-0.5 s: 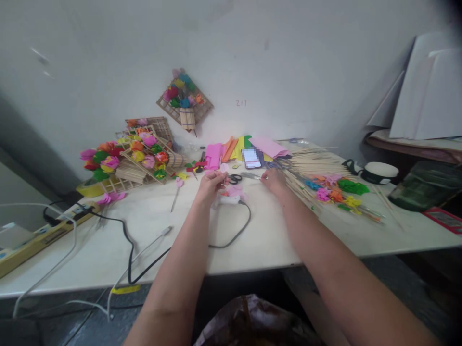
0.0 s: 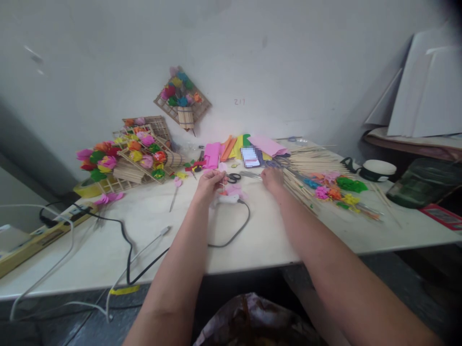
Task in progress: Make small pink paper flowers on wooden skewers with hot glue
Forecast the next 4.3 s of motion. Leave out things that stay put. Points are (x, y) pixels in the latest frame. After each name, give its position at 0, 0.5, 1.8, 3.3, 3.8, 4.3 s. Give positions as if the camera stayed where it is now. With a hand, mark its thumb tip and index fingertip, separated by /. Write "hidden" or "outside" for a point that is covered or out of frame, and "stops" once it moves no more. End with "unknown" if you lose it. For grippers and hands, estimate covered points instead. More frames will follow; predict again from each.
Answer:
pink paper flower on a wooden skewer: (222, 168) (219, 166) (225, 168) (232, 171) (220, 164) (217, 165)
right hand: (262, 174)/(262, 176) (256, 169)/(255, 171) (236, 176)/(235, 180) (237, 170)/(237, 172) (227, 185)/(231, 187) (230, 184)/(233, 185)

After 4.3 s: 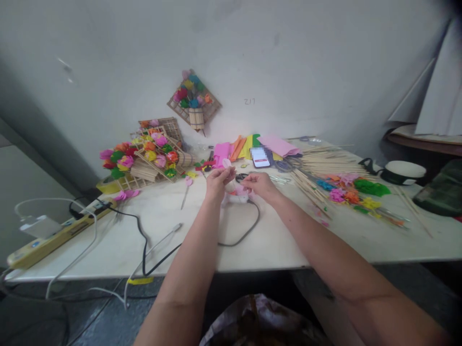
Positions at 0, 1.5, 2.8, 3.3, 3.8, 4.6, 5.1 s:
white hot glue gun: (232, 198) (232, 198) (232, 198) (225, 198) (222, 198) (254, 163) (252, 165)
pink paper flower on a wooden skewer: (227, 164) (226, 164) (225, 164) (209, 160) (200, 159) (220, 166) (223, 167)
left hand: (231, 169)/(230, 171) (231, 168)/(230, 169) (230, 168)/(229, 169) (214, 162)/(213, 164) (205, 161)/(205, 164) (223, 170)/(222, 172) (227, 172)/(225, 174)
right hand: (239, 184)/(243, 185) (237, 189)/(241, 191) (234, 189)/(237, 192) (234, 190)/(235, 188) (232, 202)/(231, 196) (249, 171)/(246, 178) (248, 169)/(248, 182)

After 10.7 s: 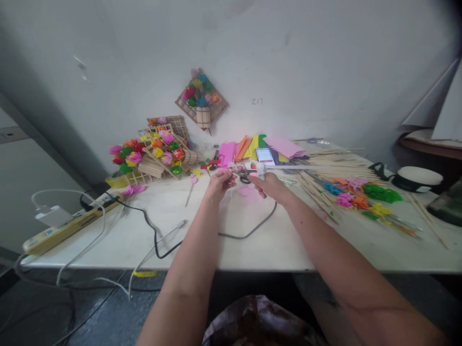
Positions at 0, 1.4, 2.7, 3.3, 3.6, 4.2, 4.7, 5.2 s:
white hot glue gun: (253, 167) (254, 167) (254, 168) (254, 169) (243, 177) (231, 186) (228, 190) (234, 194)
pink paper flower on a wooden skewer: (231, 166) (229, 165) (229, 165) (225, 164) (216, 160) (210, 157) (224, 160) (233, 165)
left hand: (233, 173)/(231, 174) (232, 171)/(230, 173) (233, 171)/(230, 172) (228, 171)/(226, 169) (220, 167)/(218, 165) (213, 165)/(210, 164) (227, 168)/(225, 167) (235, 172)/(233, 171)
right hand: (248, 176)/(258, 188) (248, 176)/(258, 188) (247, 175)/(258, 186) (248, 177)/(255, 182) (247, 186)/(249, 178) (235, 193)/(235, 181) (231, 191)/(231, 188) (259, 196)/(257, 191)

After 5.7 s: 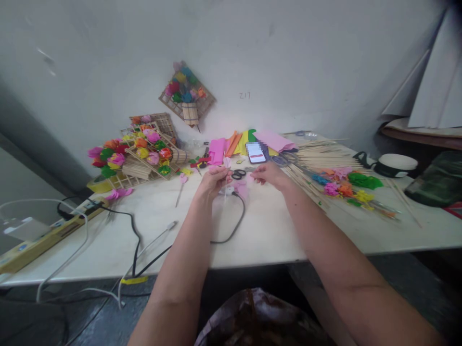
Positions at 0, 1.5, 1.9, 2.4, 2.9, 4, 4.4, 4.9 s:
pink paper flower on a wooden skewer: (227, 163) (241, 171) (241, 170) (243, 171) (246, 168) (244, 165) (247, 169) (246, 169)
small pink paper petal: (252, 175) (243, 171) (242, 170) (243, 170) (246, 167) (244, 164) hidden hidden
left hand: (229, 171)/(228, 171) (241, 178)/(241, 177) (242, 178)/(242, 176) (245, 179)/(243, 178) (246, 181)/(249, 183) (245, 177)/(246, 179) (249, 181)/(249, 182) (250, 182)/(249, 184)
right hand: (248, 176)/(253, 177) (242, 165)/(247, 164) (241, 166)/(242, 169) (241, 167)/(245, 170) (244, 164)/(246, 168) (252, 155)/(245, 163) (243, 165)/(248, 171) (242, 169)/(243, 172)

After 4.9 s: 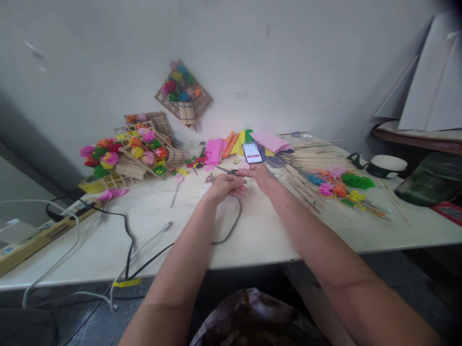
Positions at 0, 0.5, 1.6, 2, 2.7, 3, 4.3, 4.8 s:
pink paper flower on a wooden skewer: (243, 169) (244, 171) (248, 170) (245, 170) (202, 163) hidden (186, 179) (186, 179)
left hand: (246, 182)/(245, 184) (247, 184)/(246, 186) (248, 183)/(247, 186) (247, 181)/(246, 183) (216, 163)/(217, 169) unknown
right hand: (239, 170)/(239, 172) (241, 168)/(243, 173) (245, 163)/(246, 169) (243, 167)/(245, 173) (238, 171)/(240, 175) (240, 180)/(238, 180) (240, 182)/(238, 183) (244, 168)/(244, 167)

